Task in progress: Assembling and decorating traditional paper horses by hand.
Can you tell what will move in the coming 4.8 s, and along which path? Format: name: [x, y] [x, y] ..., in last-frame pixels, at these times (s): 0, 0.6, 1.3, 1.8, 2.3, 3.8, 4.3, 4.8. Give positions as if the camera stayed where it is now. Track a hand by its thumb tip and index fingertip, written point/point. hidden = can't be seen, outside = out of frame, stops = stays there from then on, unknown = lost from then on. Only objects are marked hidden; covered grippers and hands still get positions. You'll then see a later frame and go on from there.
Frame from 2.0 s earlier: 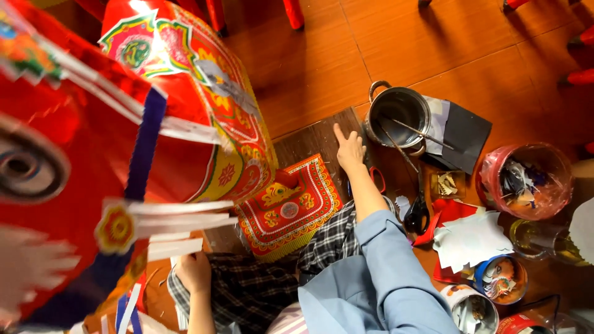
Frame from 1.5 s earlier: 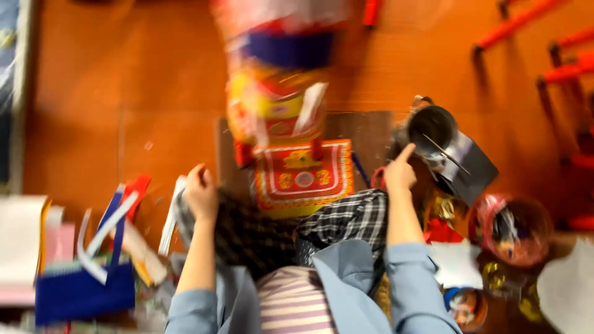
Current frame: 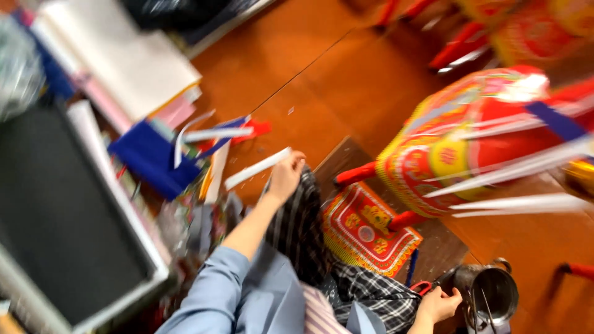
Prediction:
red folded paper horse ear: hidden hidden hidden outside [421, 332] [344, 226] [346, 229] [372, 246]
spare red folded paper: hidden hidden hidden hidden hidden hidden [334, 242] [282, 132]
left hand: [298, 162]/[302, 160] [342, 273]/[342, 275] [313, 257]/[315, 251] [326, 245]/[327, 242] [349, 263]/[348, 262] [347, 237]/[347, 235] [348, 238]/[351, 235] [284, 133]/[287, 129]
right hand: [440, 290]/[455, 289] outside outside outside [399, 331]/[405, 329] [344, 242]/[345, 238] [338, 240]/[339, 247] [366, 246]/[365, 255]

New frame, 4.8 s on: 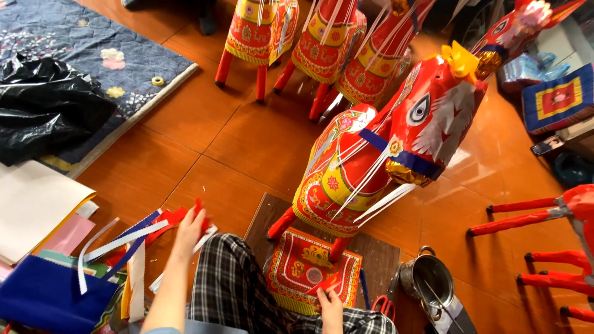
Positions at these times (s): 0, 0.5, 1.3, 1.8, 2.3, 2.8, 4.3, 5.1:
red folded paper horse ear: [324, 285] [306, 283] [300, 279] [291, 278] [301, 287] [311, 290] [286, 303] [291, 279]
red folded paper horse ear: hidden hidden [311, 284] [312, 307] stops
spare red folded paper: [200, 213] [195, 239] [188, 276] [188, 276] [188, 276] [188, 276] [188, 276] hidden
left hand: [204, 213]/[206, 208] [202, 256]/[197, 256] [308, 286]/[308, 290] [295, 273]/[292, 270] [304, 282]/[304, 295] [307, 292]/[311, 292] [285, 300]/[290, 298] [289, 284]/[292, 280]
right hand: [319, 287]/[321, 297] [301, 291]/[300, 292] [302, 302]/[297, 289] [313, 310]/[307, 291] [407, 269]/[418, 268] [420, 271]/[427, 267] [300, 306]/[302, 306] [370, 296]/[380, 286]

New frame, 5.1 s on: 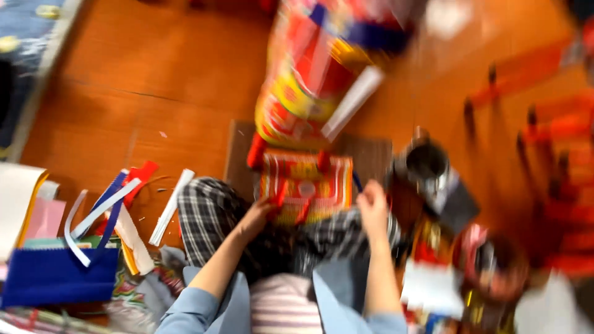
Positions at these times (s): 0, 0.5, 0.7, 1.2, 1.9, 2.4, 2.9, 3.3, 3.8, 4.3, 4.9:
red folded paper horse ear: [278, 200] [281, 204] [284, 208] [281, 210] [283, 211] [285, 210] [277, 211] [292, 213] [271, 218] [270, 196] [274, 202]
small gold foil trim: hidden hidden hidden [462, 248] [462, 248] [452, 246] [446, 245] [359, 226] [296, 239] [296, 212] [289, 213]
left hand: [277, 205]/[279, 200] [282, 212]/[280, 203] [284, 215]/[285, 207] [281, 217]/[282, 209] [283, 217]/[282, 210] [285, 217]/[283, 210] [277, 218]/[277, 209] [291, 213]/[305, 218] [270, 214]/[285, 218] [273, 204]/[286, 199] [279, 210]/[292, 202]
right hand: [359, 196]/[369, 184] [394, 216]/[413, 211] [412, 256]/[425, 253] [429, 251]/[436, 242] [440, 288]/[458, 271] [434, 246]/[434, 243] [441, 243]/[440, 241] [340, 223]/[342, 221] [297, 227]/[299, 225] [316, 203]/[306, 198] [293, 204]/[294, 198]

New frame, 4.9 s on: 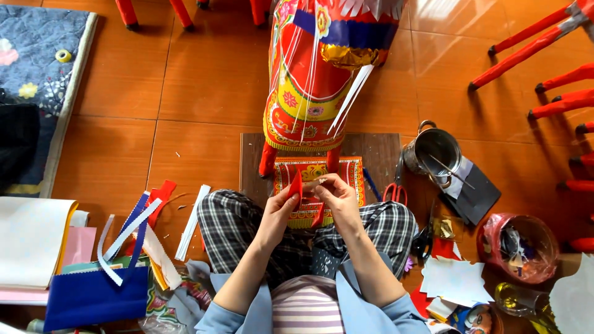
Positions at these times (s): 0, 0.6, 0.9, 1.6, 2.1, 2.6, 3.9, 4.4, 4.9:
red folded paper horse ear: [295, 186] [293, 185] [290, 183] [308, 204] [314, 201] [311, 198] [309, 203] [324, 200] [312, 199]
small gold foil trim: [311, 186] [325, 183] [327, 173] [324, 198] [328, 196] hidden hidden hidden hidden
left hand: [301, 193]/[311, 185] [293, 191]/[302, 190] [297, 195]/[299, 184] [306, 212]/[319, 210] [317, 213]/[320, 207] [320, 208]/[318, 197] [302, 207]/[308, 209] [327, 200]/[325, 182] [303, 205]/[309, 203]
right hand: [312, 187]/[312, 181] [320, 190]/[324, 184] [319, 195]/[341, 162] [320, 212]/[347, 155] [323, 200]/[343, 162] [315, 196]/[335, 159] [318, 194]/[335, 163] [332, 213]/[331, 196] [314, 216]/[310, 217]

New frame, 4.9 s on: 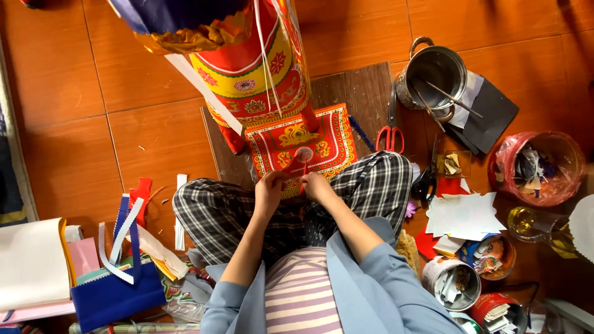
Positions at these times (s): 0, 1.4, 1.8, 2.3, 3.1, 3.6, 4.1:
red folded paper horse ear: [293, 169] [286, 173] [287, 173] [300, 169] [281, 181] [261, 177] [260, 172]
left hand: [282, 180]/[288, 176] [276, 181]/[278, 176] [278, 179]/[282, 180] [289, 174]/[293, 171] [272, 186]/[279, 186] [263, 177]/[270, 176] [255, 178]/[259, 167]
right hand: [301, 185]/[297, 186] [396, 86]/[401, 79] [397, 93]/[405, 73] [326, 169]/[310, 162] [303, 181]/[297, 182] [261, 192]/[255, 182] [265, 179]/[264, 177]

